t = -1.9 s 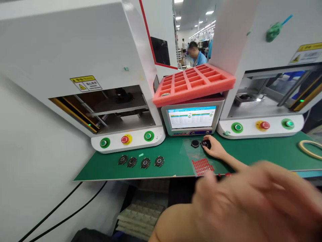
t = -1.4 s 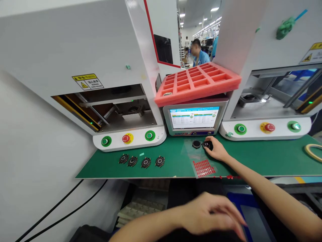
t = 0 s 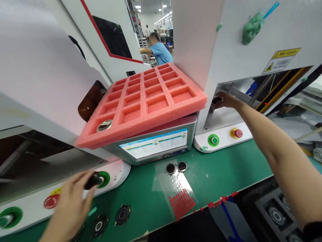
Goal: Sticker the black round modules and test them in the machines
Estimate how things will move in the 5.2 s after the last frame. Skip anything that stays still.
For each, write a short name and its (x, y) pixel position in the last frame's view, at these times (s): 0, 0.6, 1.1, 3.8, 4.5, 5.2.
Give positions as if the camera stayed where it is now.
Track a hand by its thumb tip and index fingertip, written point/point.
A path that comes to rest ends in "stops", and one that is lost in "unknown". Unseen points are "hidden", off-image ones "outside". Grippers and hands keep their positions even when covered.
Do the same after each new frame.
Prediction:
black round module: (182, 166) (182, 166) (183, 165) hidden (218, 100) hidden
black round module: (216, 101) (215, 172) hidden (210, 173) stops
right hand: (215, 95)/(215, 93) (216, 180)/(211, 176) (187, 173)/(186, 162) (215, 98)/(215, 96) (214, 98)/(216, 94) (166, 162)/(169, 156)

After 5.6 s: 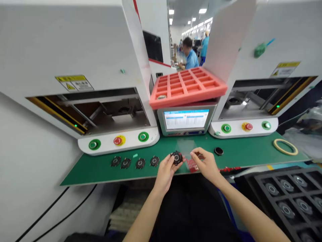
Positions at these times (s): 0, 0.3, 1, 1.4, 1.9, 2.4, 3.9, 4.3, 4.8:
black round module: (177, 158) (195, 179) (208, 204) (210, 207) (182, 175) (192, 174) hidden hidden hidden
black round module: (218, 151) (218, 151) (218, 151) (218, 151) (218, 151) (218, 151) (219, 150) (208, 164) (198, 204)
small red sticker: hidden hidden hidden hidden (214, 222) (197, 226) (182, 230) (188, 235) outside
left hand: (175, 156)/(181, 156) (198, 181)/(199, 177) (209, 209)/(217, 200) (210, 212)/(219, 201) (188, 183)/(188, 175) (196, 182)/(195, 173) (201, 199)/(197, 198) (204, 200)/(207, 201) (198, 206)/(198, 200)
right hand: (190, 153)/(190, 158) (205, 180)/(211, 180) (220, 209)/(236, 222) (222, 211)/(234, 219) (216, 223)/outside (199, 227)/(205, 202) (221, 152)/(223, 146) (206, 168)/(207, 159) (206, 208)/(209, 203)

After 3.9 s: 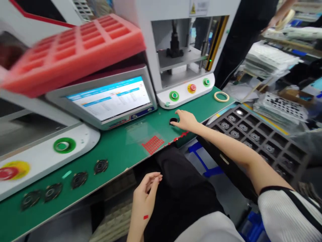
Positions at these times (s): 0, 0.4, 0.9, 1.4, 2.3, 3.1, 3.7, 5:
black round module: (174, 121) (158, 141) (142, 194) (144, 202) (144, 203) (128, 190) (152, 196) (257, 122)
small red sticker: (145, 217) (149, 220) outside outside outside (127, 240) (129, 222) (147, 196)
small red sticker: hidden hidden (151, 185) hidden hidden hidden (123, 236) (144, 205)
left hand: (161, 176)/(160, 175) (159, 178)/(167, 174) (148, 191)/(150, 183) (148, 203)/(149, 193) (150, 204)/(148, 194) (134, 191)/(132, 182) (148, 188)/(155, 180) (168, 170)/(166, 171)
right hand: (175, 122)/(176, 115) (158, 144)/(158, 135) (156, 188)/(153, 184) (162, 193)/(157, 202) (161, 195)/(156, 200) outside/(146, 219) (164, 207)/(152, 176) (251, 121)/(252, 118)

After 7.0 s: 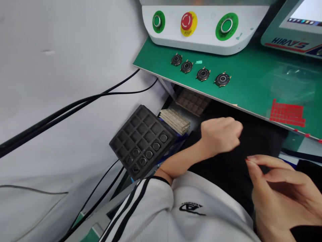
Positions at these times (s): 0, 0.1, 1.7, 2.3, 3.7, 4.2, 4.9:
black round module: (164, 138) (164, 138) (230, 138) (293, 172) hidden hidden (305, 163)
small red sticker: (248, 159) (255, 161) (314, 179) (312, 189) hidden hidden hidden
small red sticker: hidden hidden (211, 163) (246, 181) hidden hidden (251, 171)
left hand: (223, 129)/(226, 137) (207, 125)/(210, 131) (230, 148)/(236, 130) (274, 181)/outside unknown
right hand: (250, 170)/(263, 181) (254, 172)/(266, 182) (314, 180)/outside (315, 188)/outside unknown

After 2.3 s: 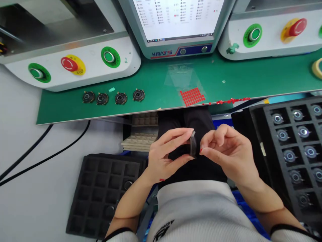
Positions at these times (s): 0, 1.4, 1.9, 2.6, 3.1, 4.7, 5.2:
black round module: (193, 145) hidden hidden (198, 152) (186, 141) hidden hidden
small red sticker: (162, 180) hidden hidden (161, 169) (161, 163) hidden hidden

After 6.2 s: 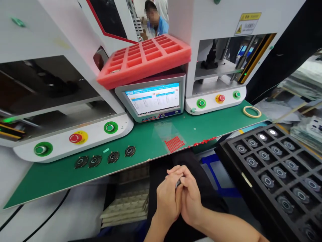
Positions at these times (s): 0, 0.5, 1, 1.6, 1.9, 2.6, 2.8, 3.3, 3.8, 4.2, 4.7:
black round module: (179, 182) (179, 181) (172, 181) (158, 145) stops
black round module: hidden hidden hidden hidden outside outside outside outside outside outside (156, 203)
small red sticker: hidden hidden hidden (159, 157) (160, 158) (168, 173) (169, 173) (181, 177) (175, 184) (173, 191) (166, 209)
left hand: (178, 181)/(183, 172) (179, 181)/(184, 175) (172, 181)/(178, 179) (160, 143)/(159, 142) (157, 143)/(155, 143) (161, 162)/(164, 168) (162, 162)/(165, 169) (98, 229)/(106, 233) outside outside (164, 211)/(156, 188)
right hand: (180, 178)/(176, 177) (181, 178)/(175, 177) (176, 180)/(168, 175) (182, 167)/(179, 168) (177, 166)/(179, 166) (171, 176)/(175, 179) (172, 176)/(177, 181) (181, 179)/(190, 177) (175, 187)/(184, 183) (173, 194)/(180, 188) (165, 205)/(177, 202)

